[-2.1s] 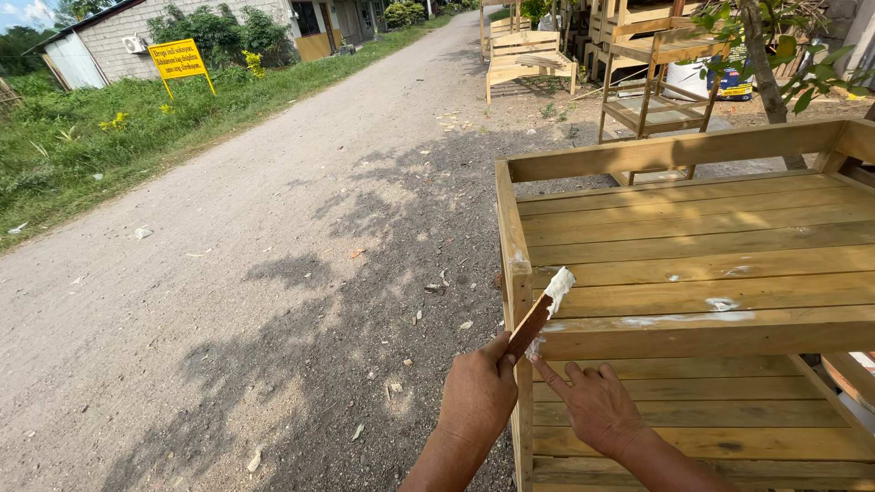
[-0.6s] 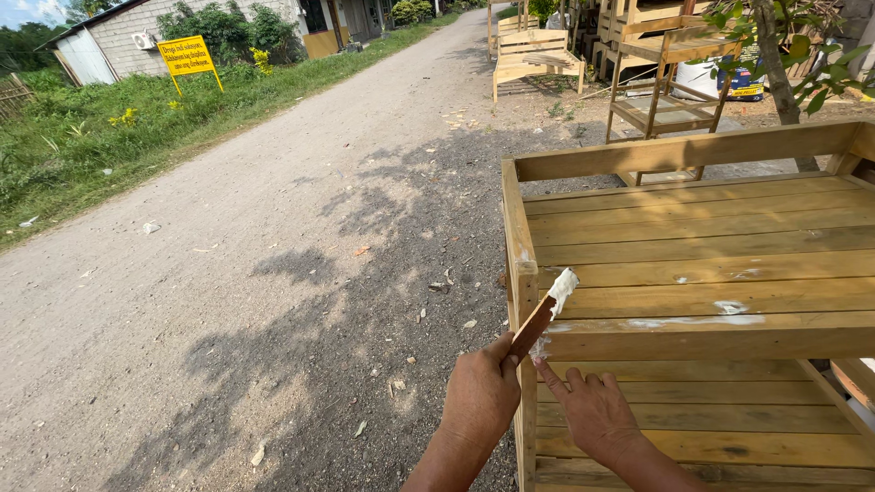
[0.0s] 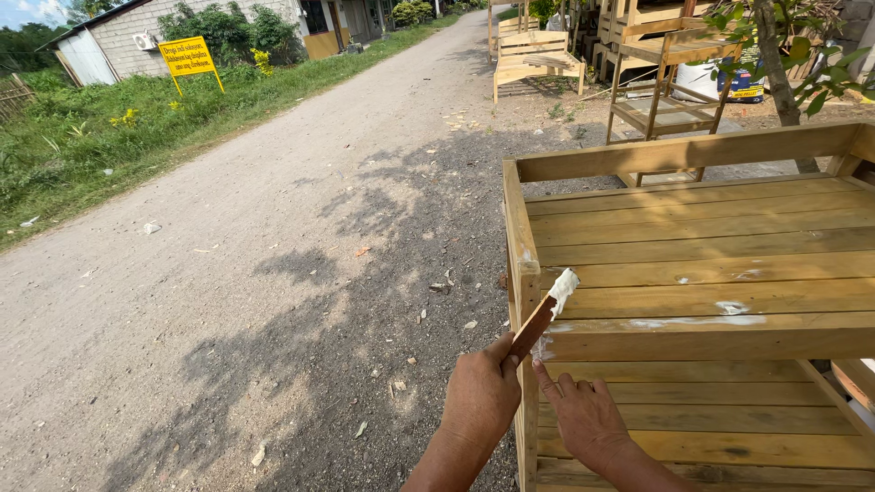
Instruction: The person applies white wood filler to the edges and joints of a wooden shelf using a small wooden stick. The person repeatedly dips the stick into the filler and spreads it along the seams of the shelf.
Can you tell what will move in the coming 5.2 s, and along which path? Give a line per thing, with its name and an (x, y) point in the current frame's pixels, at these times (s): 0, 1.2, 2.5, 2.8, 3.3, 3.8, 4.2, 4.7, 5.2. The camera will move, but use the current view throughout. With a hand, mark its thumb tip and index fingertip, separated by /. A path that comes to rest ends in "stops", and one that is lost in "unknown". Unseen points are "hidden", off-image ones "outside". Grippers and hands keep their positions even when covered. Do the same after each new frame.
right hand: (571, 418)/(540, 361) (562, 414)/(547, 360) (567, 417)/(550, 363) (553, 404)/(550, 367) (547, 395)/(538, 363) (559, 360)/(543, 360) (568, 345)/(542, 345) (577, 335)/(553, 334) (560, 357)/(540, 355)

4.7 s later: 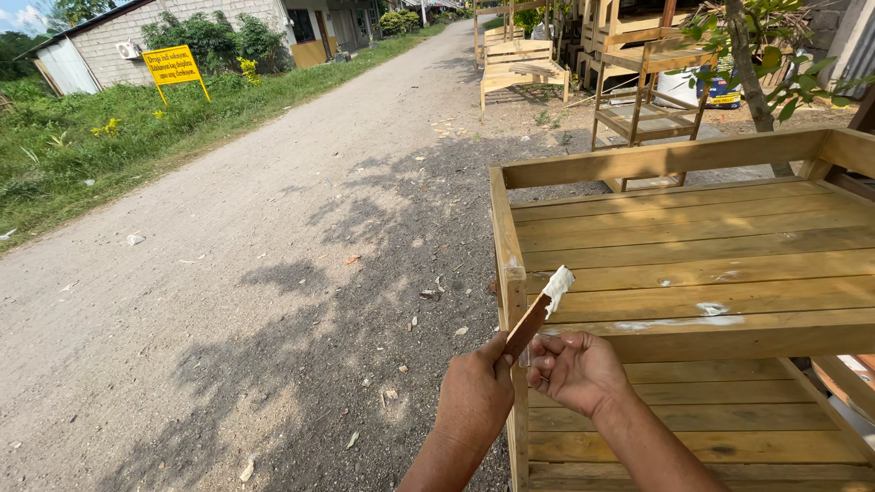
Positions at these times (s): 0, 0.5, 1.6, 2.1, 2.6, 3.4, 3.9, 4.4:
right hand: (565, 339)/(542, 338) (550, 361)/(529, 360) (535, 394)/(539, 331) (548, 384)/(540, 342) (537, 383)/(532, 327) (552, 365)/(524, 332) (552, 367)/(513, 329) (555, 383)/(512, 359)

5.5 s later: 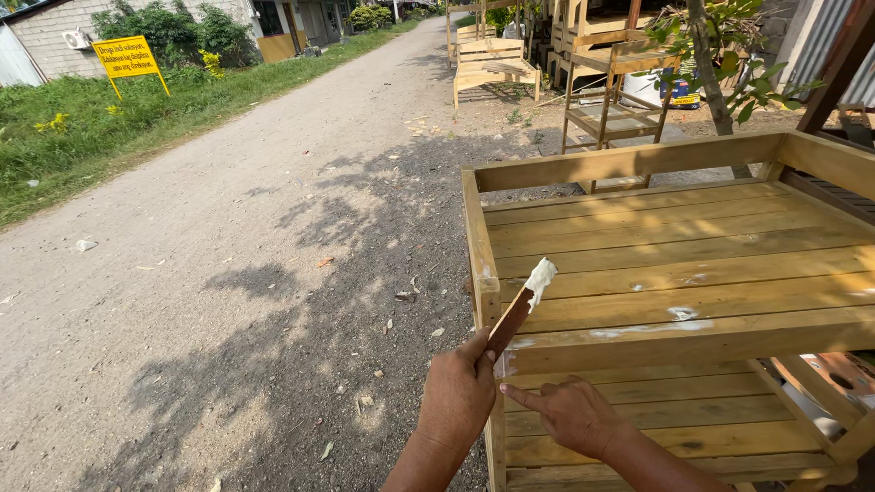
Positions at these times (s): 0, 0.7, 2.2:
wooden stick with white filler: (518, 307) (548, 319) (700, 356)
left hand: (487, 353)/(493, 333) (513, 359)/(518, 338) (664, 390)/(665, 368)
right hand: (545, 411)/(501, 387) (563, 416)/(532, 375) (764, 368)/(751, 320)

